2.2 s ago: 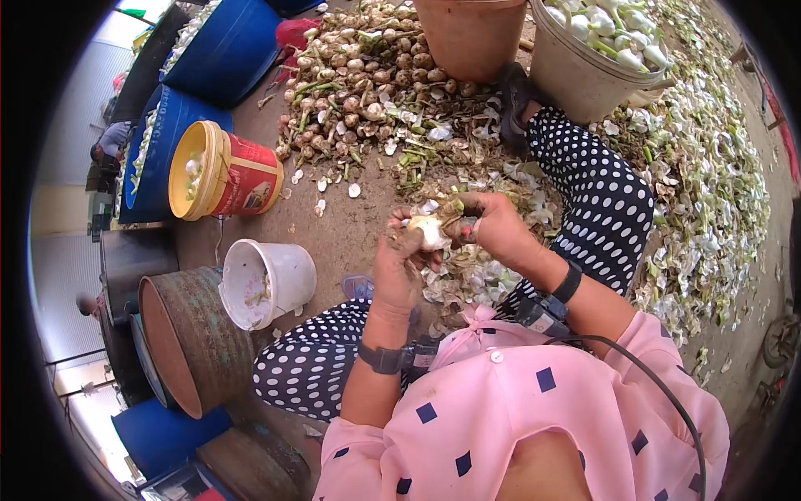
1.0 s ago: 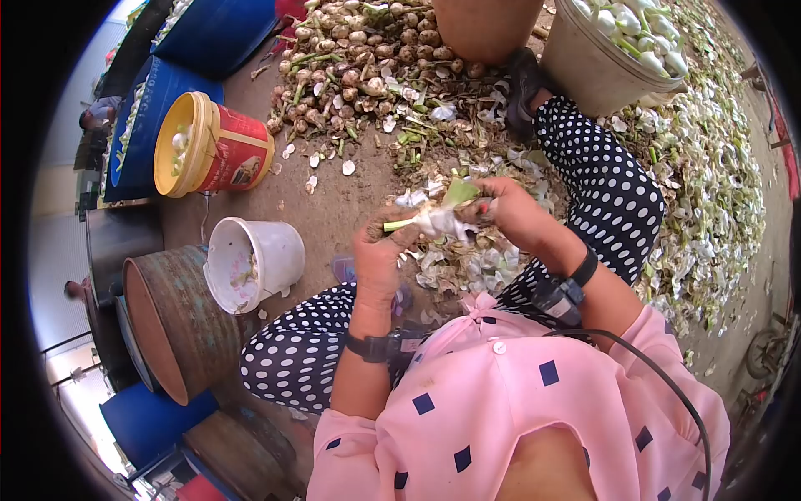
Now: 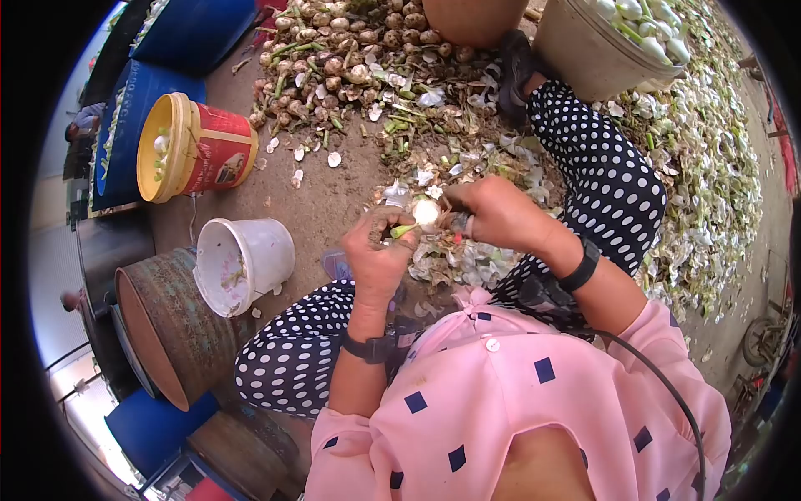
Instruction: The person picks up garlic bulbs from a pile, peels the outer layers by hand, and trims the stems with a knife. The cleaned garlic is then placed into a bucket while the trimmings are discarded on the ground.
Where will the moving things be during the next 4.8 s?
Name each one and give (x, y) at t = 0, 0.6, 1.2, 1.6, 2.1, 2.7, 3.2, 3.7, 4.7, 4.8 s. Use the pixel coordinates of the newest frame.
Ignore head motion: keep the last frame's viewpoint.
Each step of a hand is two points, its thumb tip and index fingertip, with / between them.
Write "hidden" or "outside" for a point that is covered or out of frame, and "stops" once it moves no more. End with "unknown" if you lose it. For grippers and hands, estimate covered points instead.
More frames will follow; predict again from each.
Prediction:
garlic bulb: (424, 213) (405, 221) (450, 2) hidden hidden hidden hidden hidden hidden hidden
garlic bulb: hidden hidden hidden (360, 67) (350, 156) (395, 183) (395, 211) (388, 216) (414, 201) (415, 202)
left hand: (411, 231)/(401, 220) (393, 242)/(377, 234) (392, 162)/(390, 149) (382, 206)/(375, 194) (333, 160)/(352, 144) (421, 197)/(370, 140) (428, 232)/(358, 165) (403, 236)/(340, 173) (428, 210)/(429, 190) (431, 212)/(434, 194)
right hand: (458, 224)/(456, 211) (481, 186)/(482, 171) (462, 8)/(434, 4) (355, 68)/(364, 64) (363, 165)/(344, 146) (401, 163)/(394, 161) (396, 192)/(392, 177) (407, 199)/(400, 188) (437, 187)/(392, 173) (436, 188)/(390, 174)

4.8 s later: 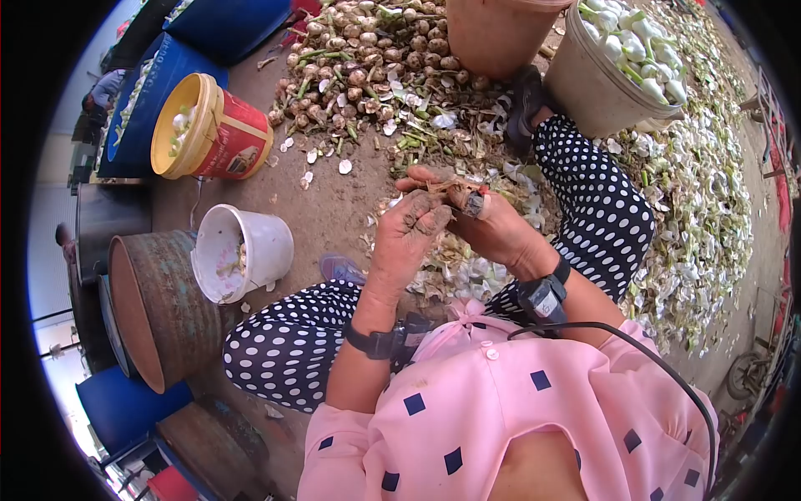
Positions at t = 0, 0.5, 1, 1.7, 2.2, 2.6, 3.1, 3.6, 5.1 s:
garlic bulb: (432, 200) (431, 204) (432, 205) (432, 206) (432, 205) (431, 205) (425, 209) (428, 219) (366, 187)
left hand: (443, 212)/(447, 197) (453, 220)/(443, 200) (446, 216)/(442, 197) (449, 221)/(427, 179) (444, 223)/(424, 184) (443, 224)/(408, 178) (433, 209)/(422, 178) (429, 235)/(419, 193) (358, 192)/(368, 180)
right hand: (454, 187)/(413, 173) (451, 193)/(414, 176) (453, 194)/(413, 176) (456, 188)/(441, 186) (457, 200)/(447, 187) (451, 203)/(444, 191) (450, 214)/(442, 197) (458, 217)/(445, 199) (605, 212)/(547, 256)

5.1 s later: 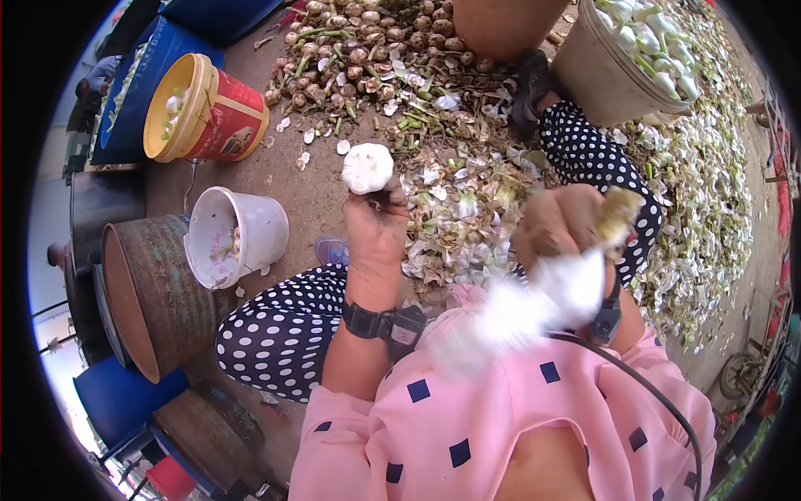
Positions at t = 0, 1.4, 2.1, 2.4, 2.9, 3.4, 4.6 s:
left hand: (358, 173)/(369, 160) (510, 221)/(512, 205) (345, 146)/(330, 147) (491, 212)/(487, 189) (329, 155)/(330, 145) (280, 151)/(284, 149) (349, 111)/(325, 114)
right hand: (631, 206)/(568, 249) (524, 208)/(529, 206) (408, 106)/(405, 88) (495, 190)/(490, 173) (650, 75)/(626, 40) (572, 176)/(566, 157) (514, 95)/(513, 74)

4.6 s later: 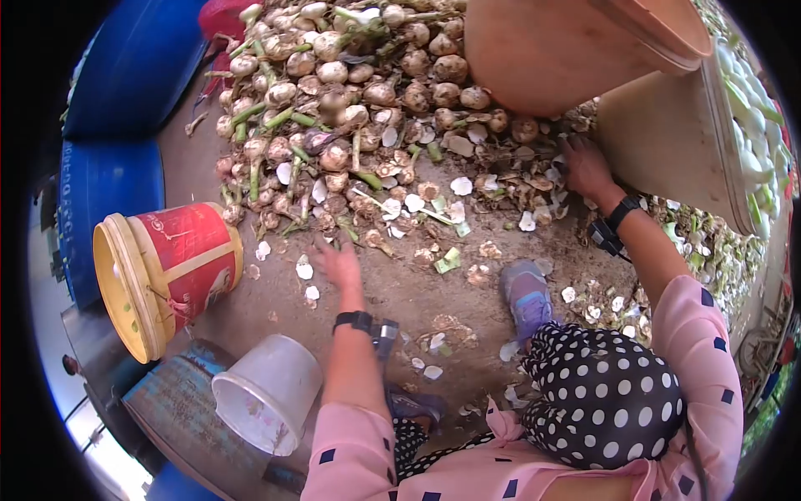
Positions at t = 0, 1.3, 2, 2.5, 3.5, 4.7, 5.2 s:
curved knife: hidden (617, 238) (537, 192) (528, 202) (518, 216) (504, 233) (499, 267)
garlic bulb: (333, 158) (333, 158) (333, 158) (333, 158) (333, 158) (451, 300) (473, 272)
left hand: (345, 232)/(313, 237) (417, 175)/(408, 163) (215, 409)/(200, 404) (348, 196)/(329, 185) (199, 381)/(188, 373) (463, 295)/(450, 272) (478, 271)/(479, 244)
right hand: (566, 173)/(563, 141) (608, 278)/(608, 265) (553, 231)/(545, 221) (544, 243)/(541, 232) (532, 251)/(539, 245) (524, 258)/(523, 236) (512, 280)/(512, 263)

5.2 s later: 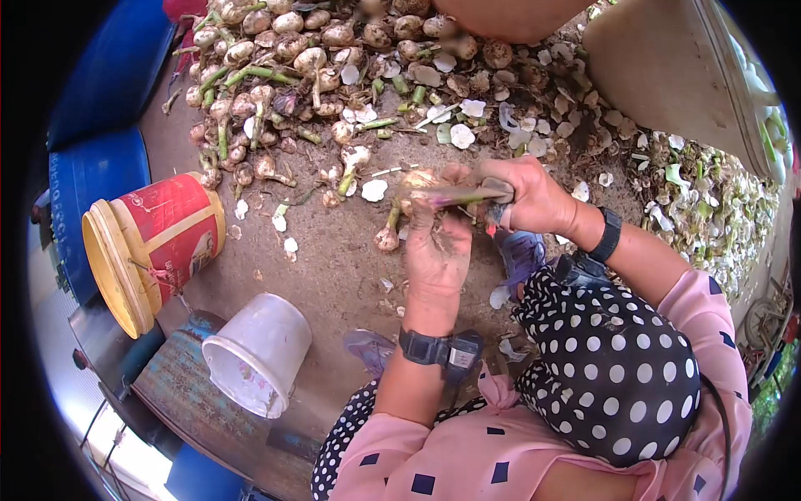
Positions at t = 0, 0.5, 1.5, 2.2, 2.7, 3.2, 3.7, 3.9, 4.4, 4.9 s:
curved knife: (461, 190) (423, 233) (462, 183) (449, 275) (424, 227) (503, 160) (486, 161) (442, 181) (413, 229) (500, 128)
garlic bulb: (419, 192) (433, 207) (255, 270) stops
garlic bulb: (388, 238) (388, 238) (415, 237) (428, 192) (436, 202) (333, 218) (326, 238) (324, 248) stops
garlic bulb: hidden hidden (329, 176) (329, 176) (329, 176) (329, 176) (322, 170) (365, 190) (420, 219) (290, 256)
left hand: (432, 194)/(438, 168) (461, 222)/(442, 200) (426, 226)/(424, 223) (435, 199)/(449, 187) (455, 240)/(450, 213) (330, 229)/(327, 205) (322, 182)/(302, 170) (371, 208)/(379, 187) (447, 238)/(446, 215) (296, 264)/(303, 245)
right hand: (479, 206)/(475, 185) (493, 217)/(491, 197) (501, 203)/(496, 186) (482, 230)/(474, 223) (483, 206)/(487, 191) (531, 172)/(526, 151) (520, 189)/(507, 167) (494, 193)/(480, 171) (485, 216)/(479, 195) (532, 166)/(521, 139)

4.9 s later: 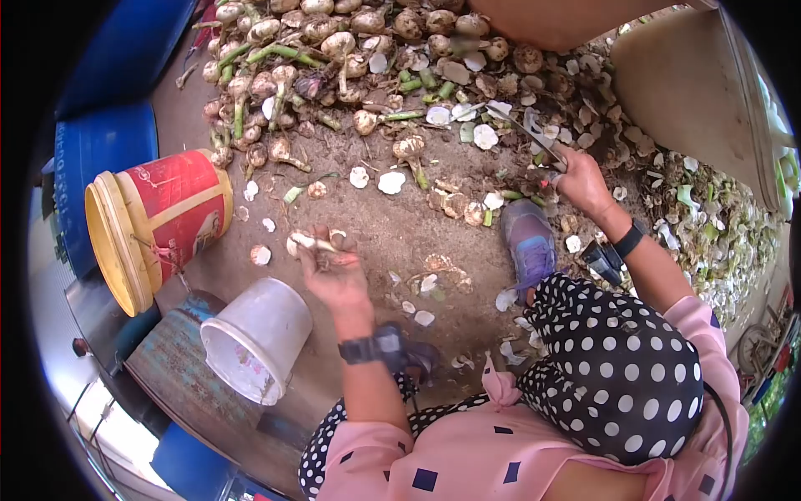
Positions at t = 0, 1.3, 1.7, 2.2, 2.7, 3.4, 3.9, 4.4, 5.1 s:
curved knife: (526, 133) (452, 216) (521, 107) (460, 167) (498, 146) (483, 132) (452, 197) (498, 143) (518, 117)
garlic bulb: (302, 243) (282, 221) stops
garlic bulb: (408, 149) (459, 197) (502, 204) (451, 227) (284, 206) stops
garlic bulb: (365, 121) (365, 121) (365, 121) (365, 121) (365, 113) (482, 204) (469, 180) (409, 233) (306, 195)
left hand: (311, 252)/(319, 233) (469, 230)/(463, 211) (483, 223)/(472, 167) (438, 213)/(440, 191) (375, 128)/(371, 112) (487, 206)/(475, 178) (476, 201)/(482, 187) (420, 233)/(408, 209) (459, 190)/(449, 154)
right hand: (554, 174)/(545, 146) (514, 208)/(509, 184) (522, 189)/(508, 172) (500, 206)/(491, 178) (521, 190)/(516, 170) (514, 197)/(503, 175) (518, 195)/(517, 180) (537, 173)/(538, 158) (525, 177)/(514, 161)

